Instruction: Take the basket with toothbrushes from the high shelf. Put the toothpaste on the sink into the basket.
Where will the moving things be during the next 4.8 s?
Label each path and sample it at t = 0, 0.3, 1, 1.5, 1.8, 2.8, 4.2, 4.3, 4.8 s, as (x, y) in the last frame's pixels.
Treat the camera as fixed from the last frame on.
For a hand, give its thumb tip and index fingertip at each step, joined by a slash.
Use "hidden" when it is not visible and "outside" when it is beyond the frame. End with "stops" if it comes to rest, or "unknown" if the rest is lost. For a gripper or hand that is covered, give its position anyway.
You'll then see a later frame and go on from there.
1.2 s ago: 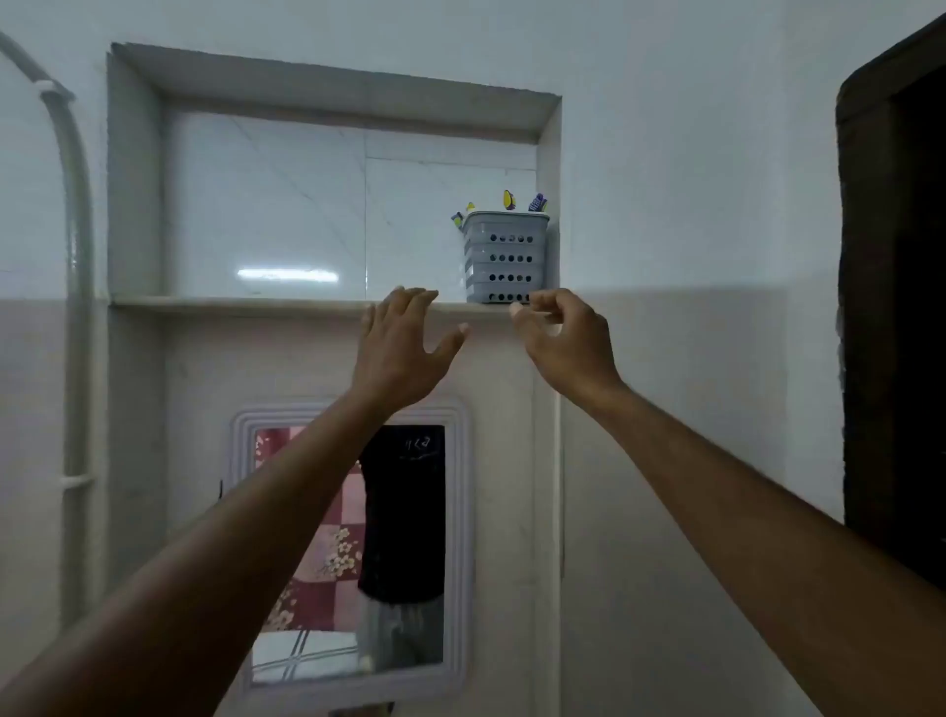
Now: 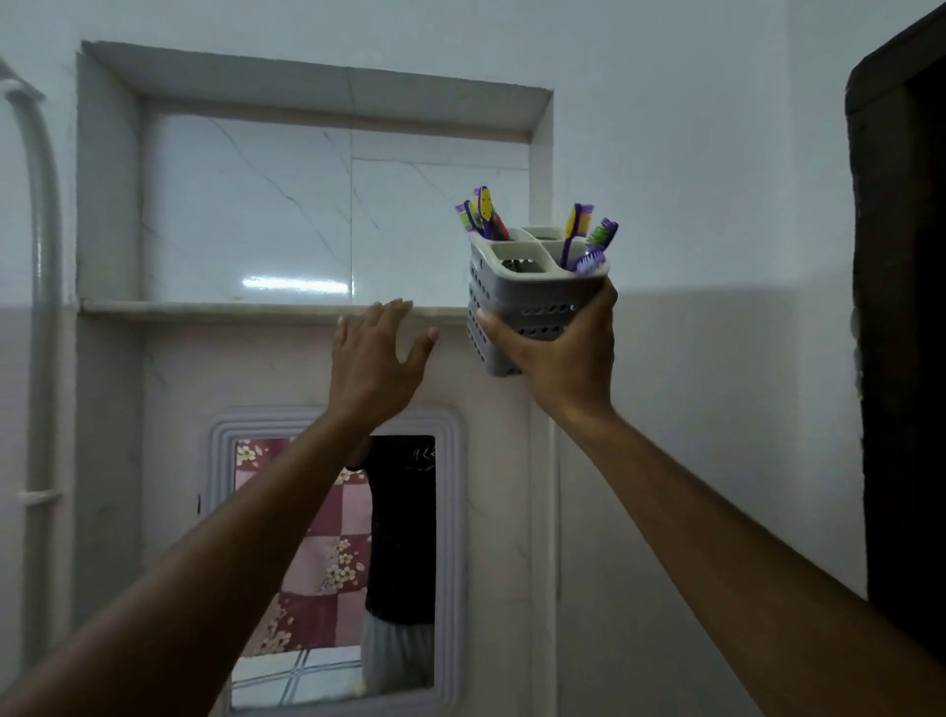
gray perforated toothbrush basket: (535, 300) (547, 459) outside outside outside outside outside outside outside
left hand: (431, 328)/(406, 302) (448, 474)/(426, 442) outside outside outside outside outside outside outside
right hand: (480, 311)/(582, 268) (495, 476)/(588, 420) outside outside outside outside outside outside outside

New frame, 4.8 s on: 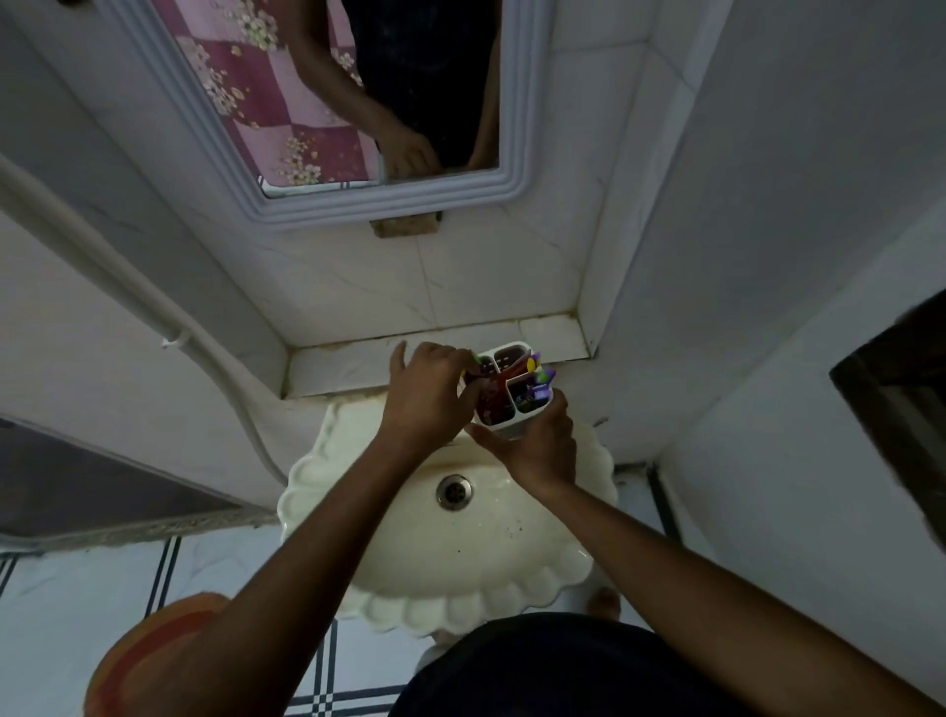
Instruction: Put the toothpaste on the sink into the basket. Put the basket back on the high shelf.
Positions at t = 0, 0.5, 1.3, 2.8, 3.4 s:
gray perforated toothbrush basket: (510, 389) (506, 384) (563, 230) hidden hidden
large red toothpaste tube: (492, 396) (495, 387) (530, 137) hidden hidden
small blue and red toothpaste tube with white cap: (514, 364) (520, 358) (577, 122) hidden hidden
left hand: (479, 377)/(474, 371) (456, 363)/(443, 334) (422, 190)/(378, 131) unknown
right hand: (465, 424)/(548, 392) (468, 417)/(546, 374) (503, 217)/(626, 148) unknown

